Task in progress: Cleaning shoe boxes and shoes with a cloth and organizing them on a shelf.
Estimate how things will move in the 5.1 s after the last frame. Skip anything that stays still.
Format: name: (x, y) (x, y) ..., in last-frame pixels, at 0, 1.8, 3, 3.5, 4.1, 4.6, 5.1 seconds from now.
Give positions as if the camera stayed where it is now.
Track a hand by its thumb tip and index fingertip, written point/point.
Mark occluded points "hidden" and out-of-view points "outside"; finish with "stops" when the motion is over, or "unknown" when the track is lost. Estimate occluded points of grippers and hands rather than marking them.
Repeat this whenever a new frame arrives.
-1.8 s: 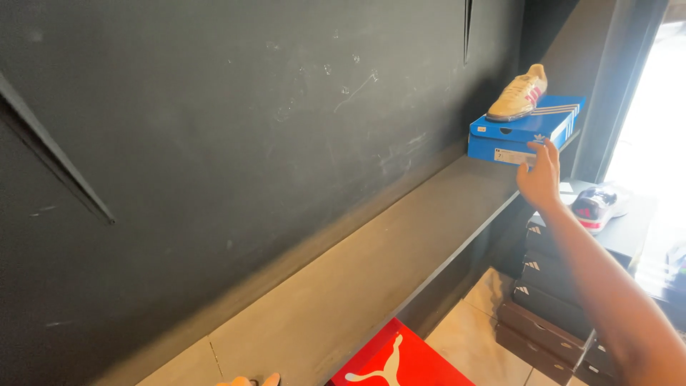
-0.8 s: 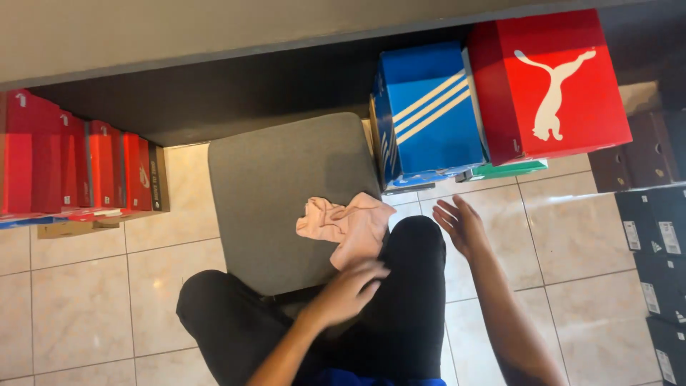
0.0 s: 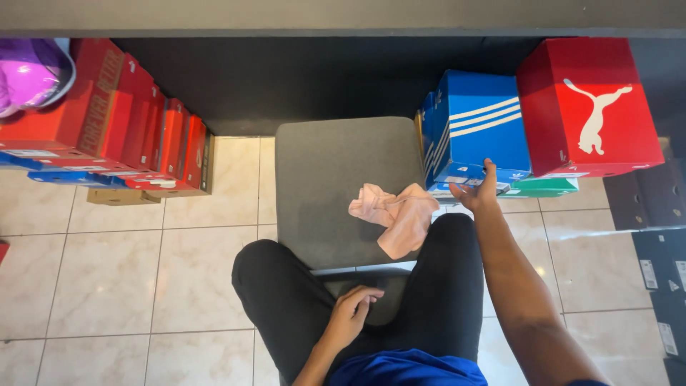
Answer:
blue Adidas shoe box: (480, 131) (369, 226) stops
pink cleaning cloth: (396, 216) (472, 339) (392, 338) (429, 346) (382, 94) (361, 141) (361, 167)
left hand: (367, 295)/(382, 292) (389, 336)/(382, 279) outside/(372, 352) (342, 346)/(346, 338) (244, 108)/(260, 88) (273, 173)/(280, 169) (283, 208)/(288, 204)
right hand: (486, 159)/(475, 172) (469, 375)/outside (447, 366)/(446, 357) (477, 339)/(470, 329) (478, 54)/(476, 52) (446, 148)/(445, 147) (438, 192)/(440, 190)

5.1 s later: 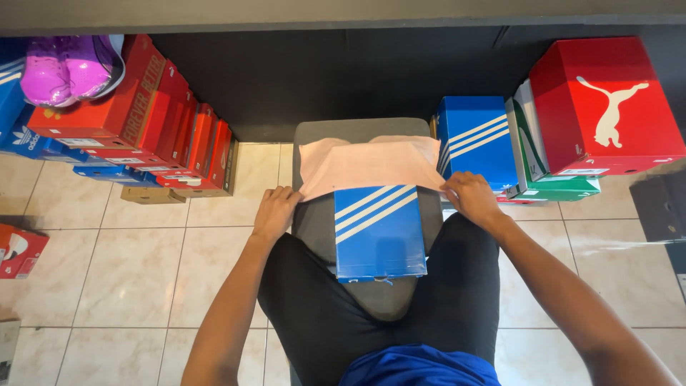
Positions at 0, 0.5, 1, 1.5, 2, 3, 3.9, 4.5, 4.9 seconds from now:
pink cleaning cloth: (370, 165) (372, 171) (368, 160) (368, 166) (367, 173) (366, 178) (372, 263) (366, 205) (361, 155)
left hand: (295, 203)/(299, 199) (361, 132)/(347, 101) (367, 150)/(358, 123) (368, 161)/(358, 134) (367, 171)/(360, 145) (366, 187)/(362, 159) (374, 281)/(368, 251) (364, 212)/(360, 183) (358, 157)/(350, 132)
right hand: (445, 190)/(446, 189) (380, 126)/(389, 93) (367, 148)/(374, 120) (368, 158)/(373, 132) (368, 171)/(363, 147) (367, 189)/(362, 162) (374, 285)/(370, 256) (367, 214)/(363, 188) (357, 158)/(354, 134)

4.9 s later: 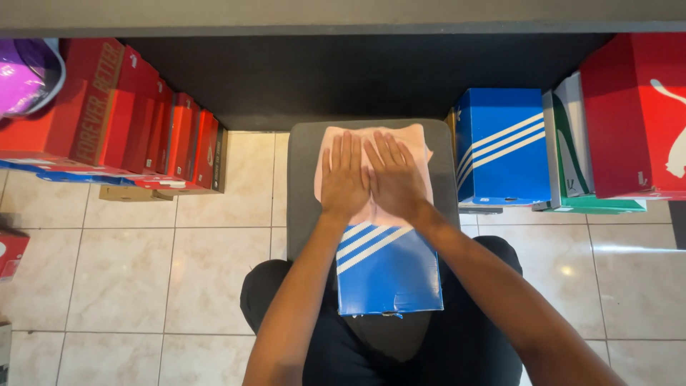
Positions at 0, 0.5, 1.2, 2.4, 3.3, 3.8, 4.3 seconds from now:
blue Adidas shoe box: (387, 238) (387, 238) (387, 238) (372, 155) (378, 245) (392, 264) (409, 216)
pink cleaning cloth: (373, 174) (375, 209) (385, 277) (376, 177) (374, 308) (379, 252) (370, 229)
left hand: (368, 171)/(358, 140) (374, 213)/(366, 180) (364, 276)/(348, 244) (338, 150)/(326, 140) (337, 308)/(328, 289) (349, 327)/(321, 307) (331, 217)/(311, 188)
right hand: (367, 173)/(364, 144) (373, 213)/(370, 186) (397, 281)/(407, 247) (404, 135)/(411, 142) (392, 273)/(400, 241) (357, 195)/(366, 159) (393, 239)/(399, 204)

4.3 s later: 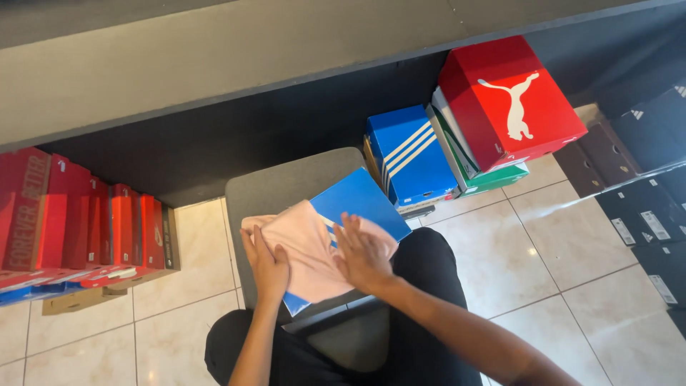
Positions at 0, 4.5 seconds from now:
left hand: (280, 252)/(255, 231) (296, 307)/(294, 291)
right hand: (336, 255)/(334, 223) (328, 256)/(323, 240)

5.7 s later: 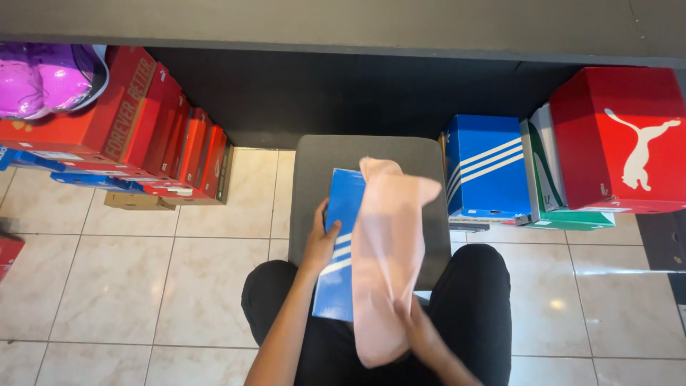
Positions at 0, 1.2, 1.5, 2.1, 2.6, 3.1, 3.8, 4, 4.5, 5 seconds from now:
blue Adidas shoe box: (349, 244) (372, 240) (380, 247) (377, 246) (378, 237) (371, 234) stops
pink cleaning cloth: (388, 257) (344, 173) (324, 219) (378, 348) (388, 329) outside (408, 258) (398, 226) (378, 251) (385, 245)
left hand: (343, 216)/(329, 196) (320, 233)/(300, 208) (329, 265)/(328, 228) (337, 219)/(312, 201) (337, 210)/(324, 190) (384, 299)/(396, 265) (308, 266)/(316, 258) (322, 273)/(325, 260) (334, 262)/(324, 233) (356, 241)/(344, 208)
right hand: (386, 291)/(396, 281) (312, 199)/(323, 189) (334, 287)/(339, 277) (380, 330)/(370, 332) (416, 308)/(405, 300) outside/(485, 383) (516, 252)/(511, 242) (500, 262)/(495, 252) (423, 246)/(423, 241) (388, 268)/(395, 273)

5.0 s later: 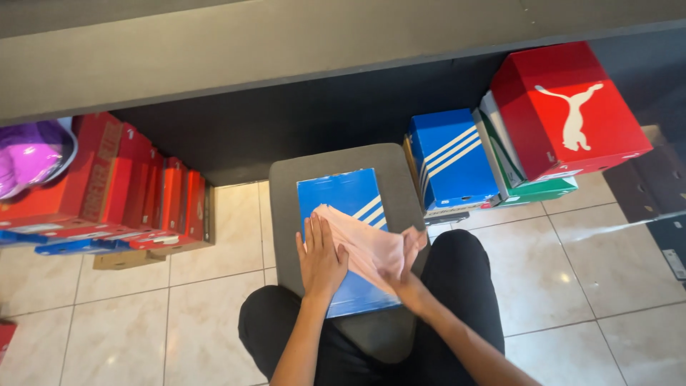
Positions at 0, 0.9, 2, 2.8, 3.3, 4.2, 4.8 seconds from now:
pink cleaning cloth: (370, 249) (356, 231) (349, 212) (351, 201) (330, 255) (414, 357) (402, 182)
left hand: (342, 250)/(324, 221) (348, 248)/(343, 222) (353, 245)/(339, 220) (351, 244)/(342, 221) (361, 316)/(370, 301) (336, 196)/(327, 175) (324, 284)/(299, 276)
right hand: (375, 270)/(386, 273) (360, 230)/(370, 229) (356, 202)/(371, 193) (356, 200)/(373, 167) (312, 267)/(295, 239) (438, 328)/(385, 336) (393, 181)/(390, 186)

